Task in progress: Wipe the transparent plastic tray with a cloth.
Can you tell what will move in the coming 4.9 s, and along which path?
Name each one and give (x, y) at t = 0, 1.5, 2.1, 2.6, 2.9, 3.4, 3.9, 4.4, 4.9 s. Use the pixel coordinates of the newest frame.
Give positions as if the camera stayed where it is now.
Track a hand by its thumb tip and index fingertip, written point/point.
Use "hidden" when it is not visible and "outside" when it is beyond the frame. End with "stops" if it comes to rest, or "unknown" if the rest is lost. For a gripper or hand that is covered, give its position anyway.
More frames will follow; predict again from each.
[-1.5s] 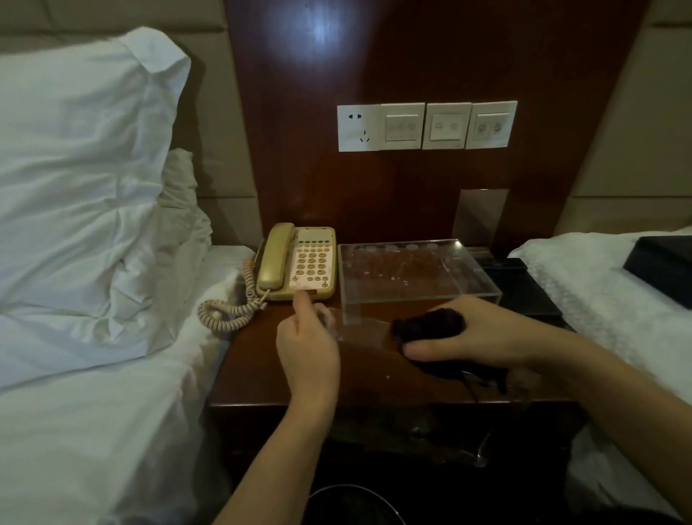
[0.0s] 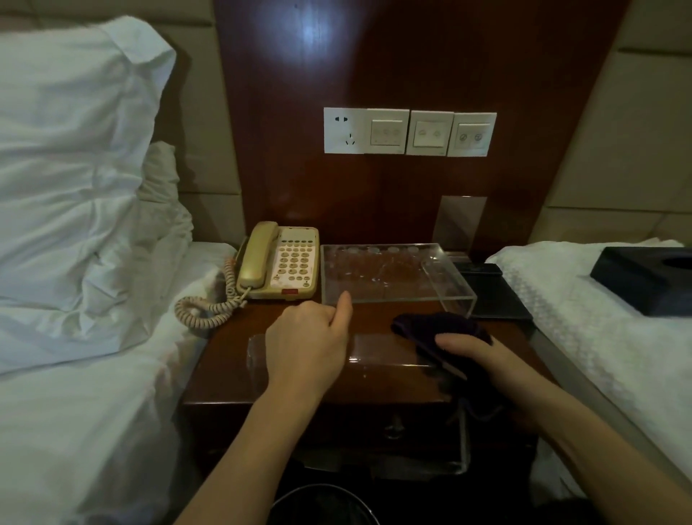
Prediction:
clear plastic tray: (362, 398) (386, 364) (391, 375) (382, 345) (391, 349) (368, 327) (355, 320) (407, 335) (420, 320)
dark cloth: (449, 346) (480, 318) (489, 315) (462, 378) (471, 360) (459, 384) (461, 357) (486, 331) (476, 277)
left hand: (346, 286)/(337, 344) (315, 290)/(327, 327) (379, 299)/(371, 334) (341, 277)/(336, 314) (352, 292)/(346, 332) (318, 284)/(326, 331) (302, 278)/(309, 330) (371, 283)/(336, 302) (399, 224)/(331, 208)
right hand: (436, 355)/(419, 350) (457, 303)/(460, 296) (481, 288)/(468, 292) (440, 370)/(449, 356) (445, 344)/(444, 348) (463, 357)/(447, 354) (443, 345)/(447, 341) (459, 320)/(462, 341) (445, 301)/(452, 283)

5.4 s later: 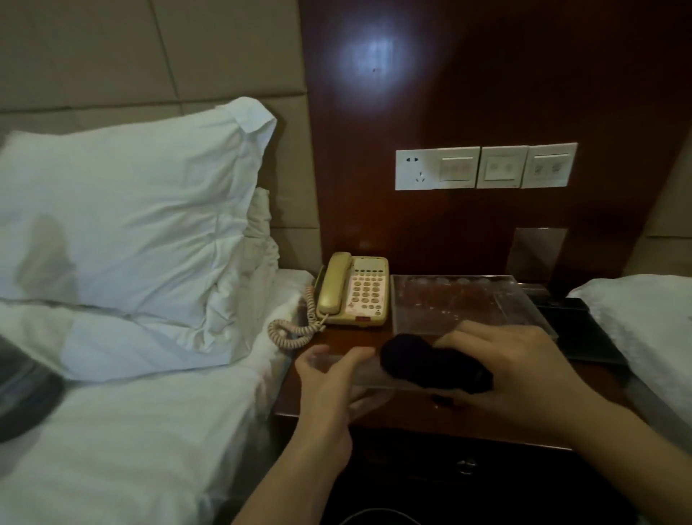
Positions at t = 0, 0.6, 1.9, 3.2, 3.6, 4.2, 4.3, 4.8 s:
clear plastic tray: (395, 379) (359, 362) (343, 315) hidden hidden hidden hidden (458, 322)
clear plastic lid with round holes: (465, 307) (465, 307) (465, 307) hidden hidden hidden hidden (569, 372)
dark cloth: (432, 365) (429, 351) (437, 328) hidden hidden hidden hidden (616, 430)
left hand: (375, 349)/(334, 344) (326, 379)/(285, 360) (303, 327)/(284, 323) unknown
right hand: (439, 399)/(434, 361) (406, 351)/(420, 344) (422, 308)/(426, 310) unknown

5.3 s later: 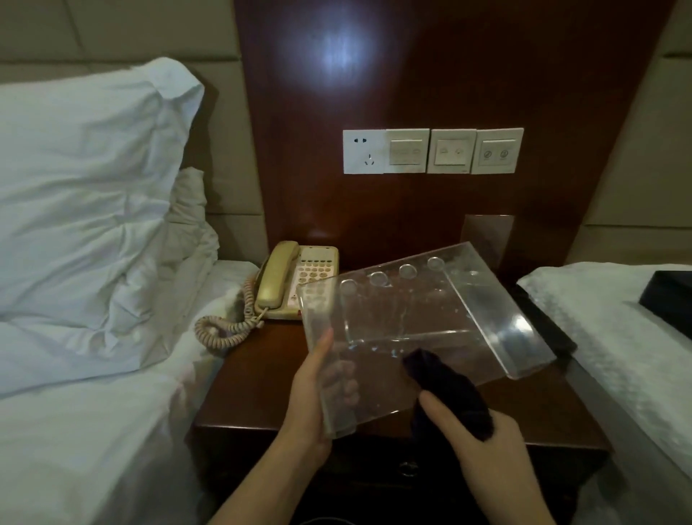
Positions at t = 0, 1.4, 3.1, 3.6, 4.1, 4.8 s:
clear plastic lid with round holes: (416, 336) (401, 338) (415, 345) (394, 339) stops
dark cloth: (448, 401) (401, 330) (332, 320) (472, 335) (458, 317) (436, 315)
left hand: (337, 329)/(354, 346) (336, 328)/(342, 327) (322, 333)/(337, 330) (342, 335)/(341, 321) (339, 330)/(338, 328) (327, 327)/(338, 329)
right hand: (419, 401)/(417, 379) (386, 344)/(380, 305) (318, 339)/(318, 298) (453, 341)/(464, 311) (439, 323)/(448, 293) (421, 295)/(430, 270)

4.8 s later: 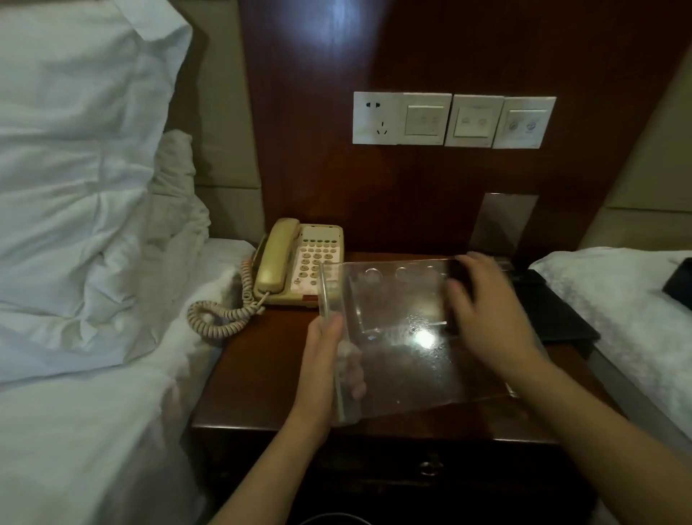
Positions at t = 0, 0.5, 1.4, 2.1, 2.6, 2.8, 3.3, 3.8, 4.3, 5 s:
dark cloth: (463, 303) (372, 300) (413, 319) (425, 331) (459, 337) (446, 319) (445, 326) (437, 321) (434, 332) (436, 330)
right hand: (448, 282)/(456, 253) (360, 296)/(362, 260) (404, 311)/(403, 269) (413, 308)/(411, 270) (453, 316)/(448, 279) (440, 290)/(438, 254) (439, 292)/(438, 257) (421, 289)/(411, 253) (411, 301)/(403, 268) (415, 300)/(403, 248)

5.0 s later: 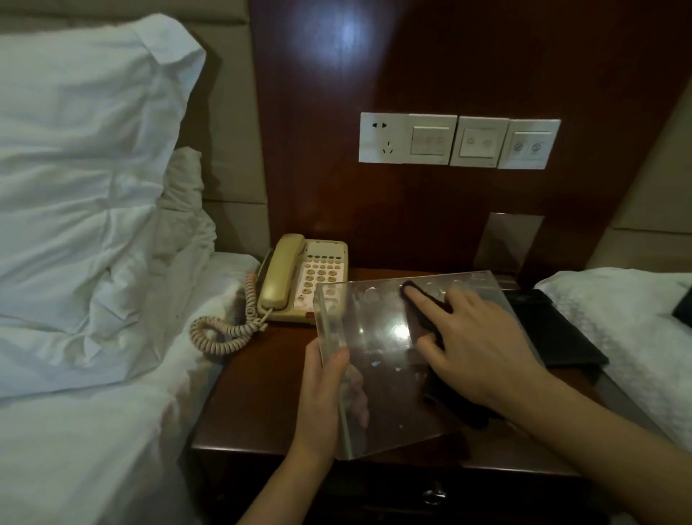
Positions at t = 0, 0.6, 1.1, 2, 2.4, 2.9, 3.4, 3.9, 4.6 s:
clear plastic lid with round holes: (426, 359) (428, 358) (428, 363) (433, 358) (426, 359) (431, 359) (461, 357) (474, 368) (468, 370)
dark cloth: (441, 355) (482, 363) (481, 349) (341, 380) (518, 351) (546, 390) (447, 339) (427, 320) (446, 318)
left hand: (352, 350)/(348, 342) (349, 348)/(347, 346) (346, 351)/(346, 348) (341, 342)/(348, 327) (342, 336)/(349, 345) (368, 351)/(362, 336) (402, 335)/(374, 294) (417, 330)/(385, 277) (409, 338)/(384, 291)
right hand: (420, 323)/(408, 269) (468, 332)/(472, 291) (470, 311)/(468, 279) (335, 340)/(333, 296) (507, 318)/(515, 292) (543, 352)/(544, 354) (430, 288)/(438, 257) (398, 234)/(386, 248) (413, 232)/(410, 262)

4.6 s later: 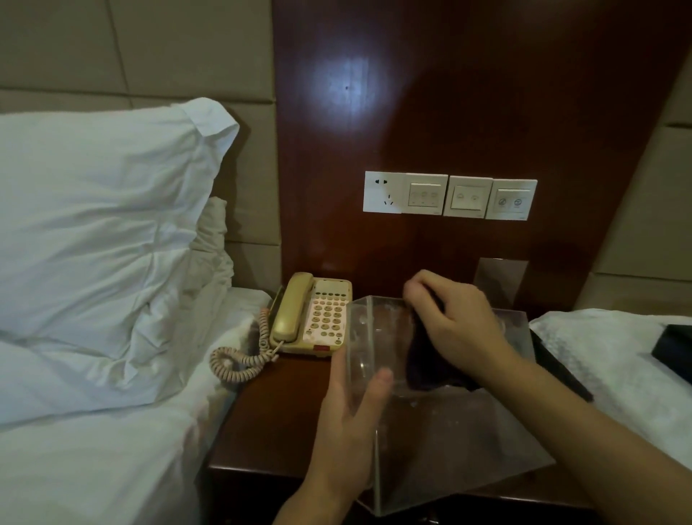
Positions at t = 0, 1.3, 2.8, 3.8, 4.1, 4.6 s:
clear plastic lid with round holes: (449, 395) (456, 401) (418, 401) (376, 424) (387, 436) (366, 418)
dark cloth: (432, 352) (448, 353) (522, 375) (500, 418) (498, 398) (488, 449)
left hand: (401, 367)/(382, 328) (398, 379)/(391, 346) (462, 306)/(473, 311) (456, 347)/(477, 340) (478, 382)/(488, 366) (458, 371)/(461, 356)
right hand: (405, 280)/(404, 304) (422, 285)/(428, 319) (500, 317)/(486, 283) (489, 427)/(486, 370) (499, 369)/(497, 333) (484, 424)/(477, 392)

